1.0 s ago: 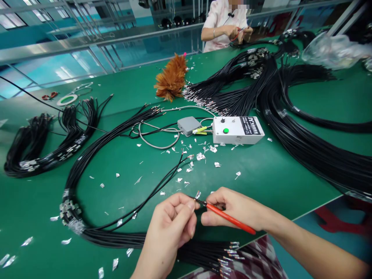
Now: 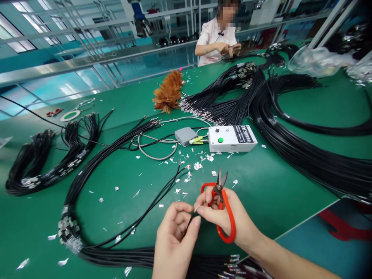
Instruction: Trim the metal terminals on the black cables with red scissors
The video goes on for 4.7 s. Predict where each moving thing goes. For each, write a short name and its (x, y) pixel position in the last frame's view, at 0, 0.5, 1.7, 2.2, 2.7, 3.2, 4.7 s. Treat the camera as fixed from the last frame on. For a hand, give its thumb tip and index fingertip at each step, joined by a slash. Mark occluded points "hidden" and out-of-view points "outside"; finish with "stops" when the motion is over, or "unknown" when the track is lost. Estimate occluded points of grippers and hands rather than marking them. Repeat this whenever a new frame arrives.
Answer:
red-handled scissors: (221, 200) (213, 194) (221, 206) (221, 205) (221, 206) (222, 213) (217, 206)
black cable with stripped end: (189, 224) (187, 238) (191, 228) (192, 227) (192, 226) (190, 228) (181, 227)
left hand: (200, 213)/(195, 215) (196, 222)/(198, 240) (193, 211)/(190, 193) (196, 212)/(195, 199) (198, 211)/(199, 202) (191, 209)/(192, 218) (184, 208)/(186, 223)
right hand: (196, 209)/(210, 204) (203, 192)/(210, 196) (197, 211)/(210, 209) (197, 209)/(210, 208) (196, 211)/(210, 209) (199, 212)/(210, 214) (209, 191)/(210, 216)

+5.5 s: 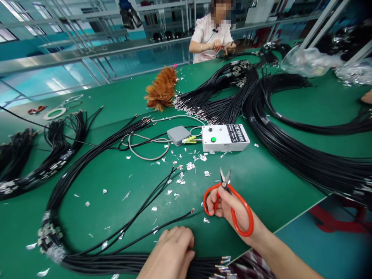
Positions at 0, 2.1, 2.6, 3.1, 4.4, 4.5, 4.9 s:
red-handled scissors: (227, 198) hidden (211, 202) (200, 210) (215, 202) (214, 202) (214, 205)
black cable with stripped end: hidden hidden hidden (174, 218) (177, 221) (178, 221) (183, 225)

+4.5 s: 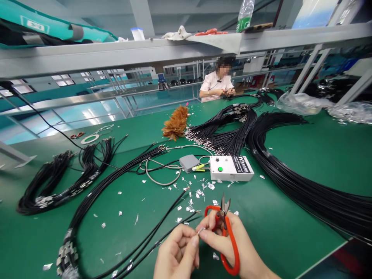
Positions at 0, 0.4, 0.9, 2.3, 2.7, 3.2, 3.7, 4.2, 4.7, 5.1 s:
red-handled scissors: (224, 228) (224, 231) (222, 215) (216, 236) (208, 237) (209, 237) (209, 237) (219, 234) (220, 246) (214, 253)
black cable with stripped end: (192, 243) (196, 248) (194, 247) (189, 241) (188, 245) (187, 246) (188, 246) (187, 246) (196, 250) (196, 252)
left hand: (202, 237)/(199, 242) (203, 239)/(204, 257) (203, 235)/(201, 247) (192, 230)/(191, 214) (191, 236)/(192, 222) (192, 236)/(192, 223) (192, 236)/(193, 223) (192, 237)/(190, 223) (203, 242)/(198, 225) (204, 252)/(199, 228)
right hand: (201, 232)/(214, 232) (200, 234)/(215, 234) (215, 216)/(217, 215) (205, 239)/(216, 236) (197, 240)/(213, 237) (203, 232)/(216, 238) (204, 232)/(217, 240) (200, 243)/(217, 245) (203, 240)/(208, 247) (204, 243)/(205, 254)

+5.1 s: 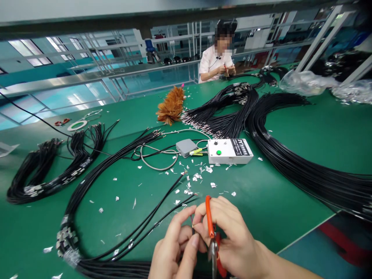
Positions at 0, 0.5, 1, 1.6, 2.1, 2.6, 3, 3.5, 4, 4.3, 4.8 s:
red-handled scissors: (212, 235) (210, 219) (209, 219) (228, 207) (220, 209) (222, 218) (223, 225) (198, 219) stops
black cable with stripped end: (194, 234) (188, 228) (187, 227) (198, 229) (191, 226) (188, 227) (183, 228) (175, 232) (174, 234) (173, 234) (177, 234)
left hand: (202, 234)/(197, 210) (190, 221)/(188, 209) (191, 222)/(191, 214) (203, 225)/(203, 230) (194, 221)/(190, 216) (193, 226)/(192, 209) (188, 217)/(189, 203) (178, 218)/(183, 203) (176, 220)/(182, 205) (175, 220)/(181, 206) (178, 221)/(183, 205)
right hand: (202, 225)/(203, 236) (206, 215)/(216, 219) (214, 212)/(220, 226) (204, 216)/(217, 212) (196, 216)/(208, 212) unknown

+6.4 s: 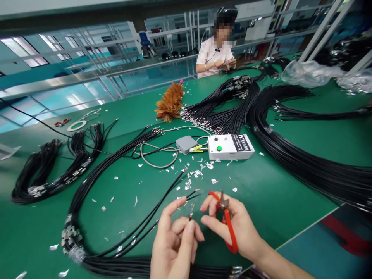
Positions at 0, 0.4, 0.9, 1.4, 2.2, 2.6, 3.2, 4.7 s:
red-handled scissors: (225, 215) (225, 229) (213, 237) (210, 215) (208, 213) (227, 205) (232, 216) (226, 219)
black cable with stripped end: (190, 224) (194, 224) (192, 224) (188, 224) (184, 225) (194, 233) stops
left hand: (192, 217)/(183, 201) (201, 221)/(202, 219) (199, 227)/(197, 220) (194, 219)/(192, 217) (190, 219)/(190, 219) (205, 226)/(206, 226) (206, 223)/(209, 230) (199, 222)/(201, 220)
right hand: (201, 220)/(211, 222) (203, 217)/(211, 227) (203, 220)/(198, 223) (207, 211)/(211, 216) (208, 206)/(217, 216) (204, 216)/(214, 212) (208, 218)/(220, 222) (233, 214)/(241, 220)

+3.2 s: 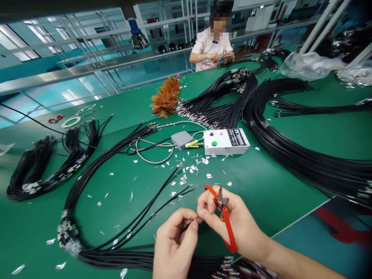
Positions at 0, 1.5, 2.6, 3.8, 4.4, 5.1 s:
red-handled scissors: (223, 211) (218, 213) (219, 215) (218, 213) (218, 215) (219, 219)
black cable with stripped end: (188, 226) (186, 226) (188, 227) (189, 227) (190, 227) (193, 231)
left hand: (198, 218)/(201, 224) (191, 216)/(193, 215) (195, 220)/(195, 219) (193, 221)/(195, 220) (195, 221)/(197, 219) (199, 225)/(200, 224)
right hand: (199, 212)/(212, 216) (225, 208)/(233, 214) (230, 210)/(234, 213) (230, 206)/(235, 213) (239, 210)/(238, 219) (238, 214)/(239, 223)

